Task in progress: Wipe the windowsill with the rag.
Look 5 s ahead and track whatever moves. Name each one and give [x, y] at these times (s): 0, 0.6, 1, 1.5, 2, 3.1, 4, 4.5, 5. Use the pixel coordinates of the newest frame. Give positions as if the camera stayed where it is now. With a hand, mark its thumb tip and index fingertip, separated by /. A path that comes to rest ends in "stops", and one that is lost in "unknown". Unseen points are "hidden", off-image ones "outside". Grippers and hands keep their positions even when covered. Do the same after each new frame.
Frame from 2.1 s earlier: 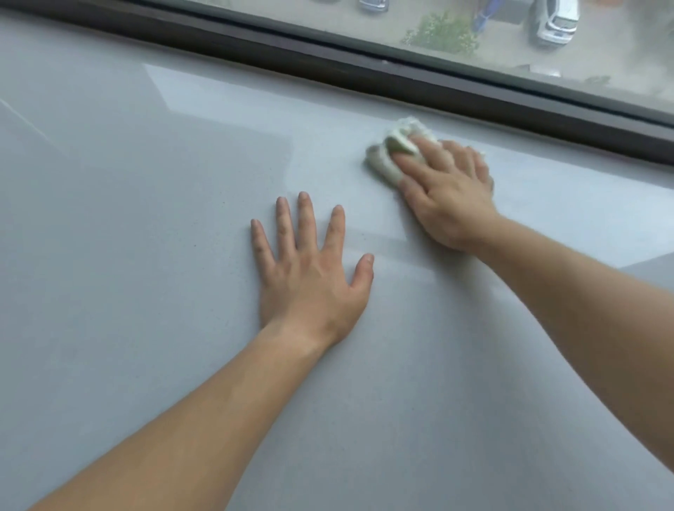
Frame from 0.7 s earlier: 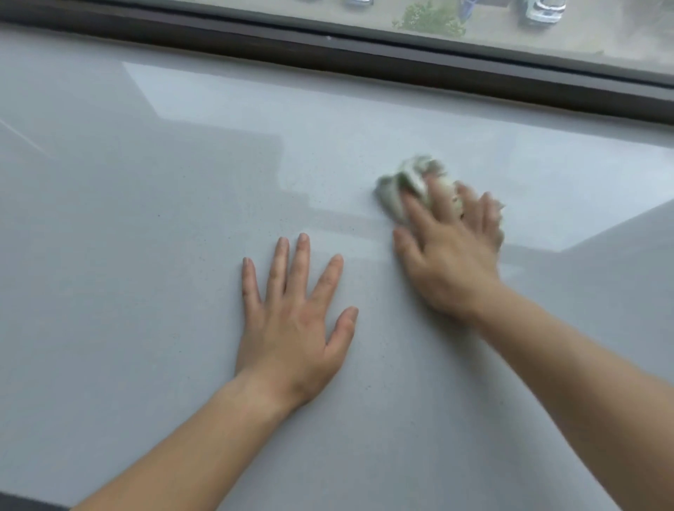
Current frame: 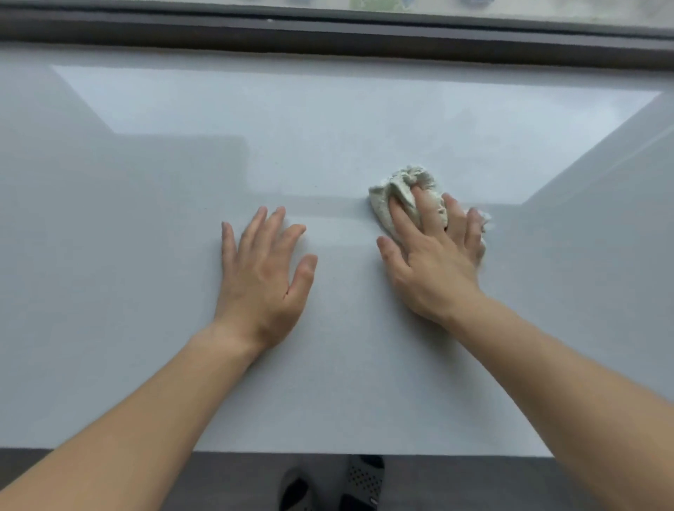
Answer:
white rag: [419, 205] [352, 374] [386, 391] [495, 295] [508, 236] [470, 112] [530, 90] [529, 134] [577, 142]
left hand: [307, 254]/[301, 230] [288, 322]/[296, 275] [298, 325]/[295, 279] [364, 318]/[352, 272] [378, 284]/[363, 252] [394, 167]/[379, 147] [477, 198]/[445, 167] stops
right hand: [385, 240]/[390, 201] [340, 437]/[327, 383] [375, 447]/[359, 392] [483, 341]/[469, 291] [489, 271]/[481, 232] [463, 131]/[448, 114] [510, 113]/[502, 93] [538, 158]/[512, 136] [558, 166]/[549, 139]

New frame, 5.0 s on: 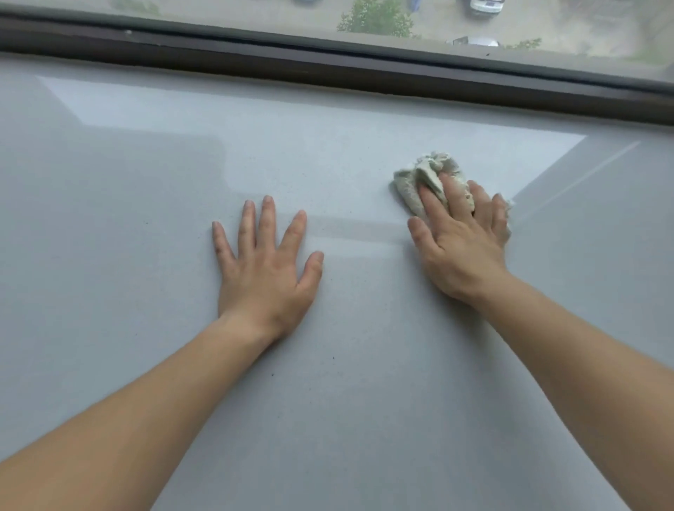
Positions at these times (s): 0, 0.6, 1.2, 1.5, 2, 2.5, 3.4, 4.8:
white rag: [441, 191] [374, 347] [429, 357] [407, 438] [529, 397] [518, 328] [475, 234] [566, 123]
left hand: [316, 253]/[297, 209] [309, 357]/[304, 296] [304, 366]/[303, 307] [304, 366]/[306, 310] [379, 355]/[366, 306] [423, 334]/[398, 283] [418, 307]/[392, 278] [429, 212]/[403, 171]
right hand: [417, 217]/[422, 184] [357, 409]/[352, 350] [391, 402]/[403, 338] [399, 505]/[390, 434] [500, 448]/[498, 381] [489, 379]/[480, 323] [480, 267]/[450, 236] [553, 137]/[545, 119]

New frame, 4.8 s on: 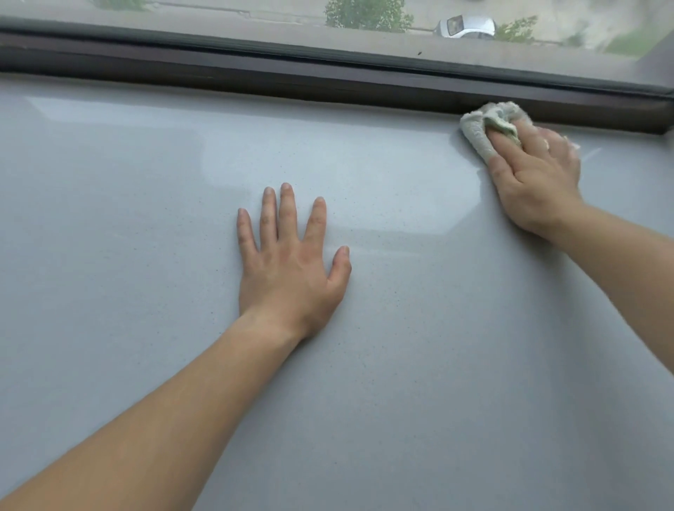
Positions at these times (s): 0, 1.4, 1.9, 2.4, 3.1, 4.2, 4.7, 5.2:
white rag: [507, 135] [485, 425] [551, 448] outside outside [602, 233] [576, 148] [668, 191]
left hand: [341, 246]/[315, 196] [405, 424]/[387, 356] [413, 444]/[396, 376] [430, 505]/[394, 427] [517, 463]/[481, 386] [515, 291]/[484, 242] [512, 294]/[484, 241] [512, 296]/[482, 244]
right hand: [491, 153]/[487, 128] [492, 498]/[463, 430] outside/[513, 430] outside [658, 477]/[633, 404] [595, 265]/[575, 225] [537, 174]/[541, 140] [626, 194]/[642, 183]

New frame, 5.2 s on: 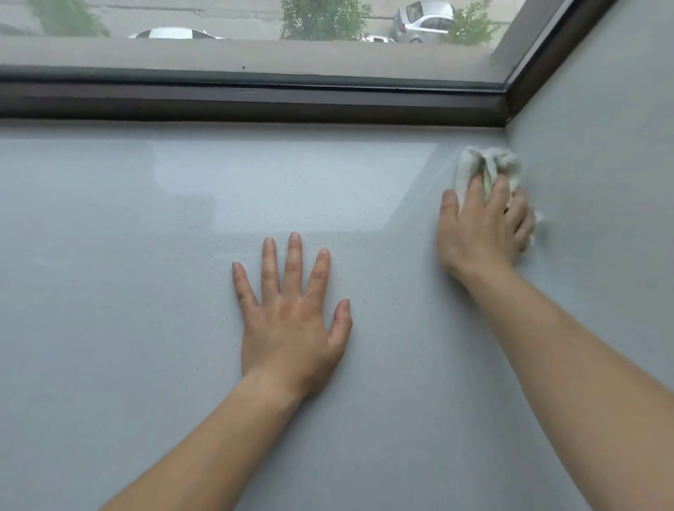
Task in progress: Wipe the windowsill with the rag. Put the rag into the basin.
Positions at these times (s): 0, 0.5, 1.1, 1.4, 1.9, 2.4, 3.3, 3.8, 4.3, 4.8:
white rag: [493, 186] [452, 231] [542, 364] [507, 372] outside outside hidden hidden hidden hidden
left hand: [341, 303]/[320, 254] [342, 301]/[320, 250] [370, 411]/[356, 357] [373, 497]/[357, 427] outside/[287, 486] outside unknown
right hand: [454, 193]/[479, 179] [418, 264]/[429, 218] [494, 381]/[515, 337] [466, 414]/[479, 354] outside/[545, 504] outside unknown

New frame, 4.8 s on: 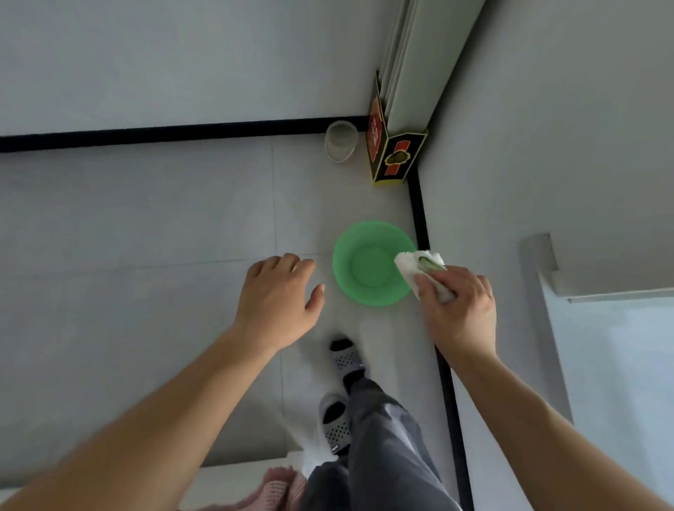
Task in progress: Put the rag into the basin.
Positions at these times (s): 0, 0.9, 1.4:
white rag: [423, 272] [373, 245] [380, 263]
left hand: [317, 288]/[304, 274] [346, 216]/[350, 212] [347, 236]/[352, 231]
right hand: [424, 280]/[422, 279] [371, 245]/[371, 247] [373, 261]/[377, 262]

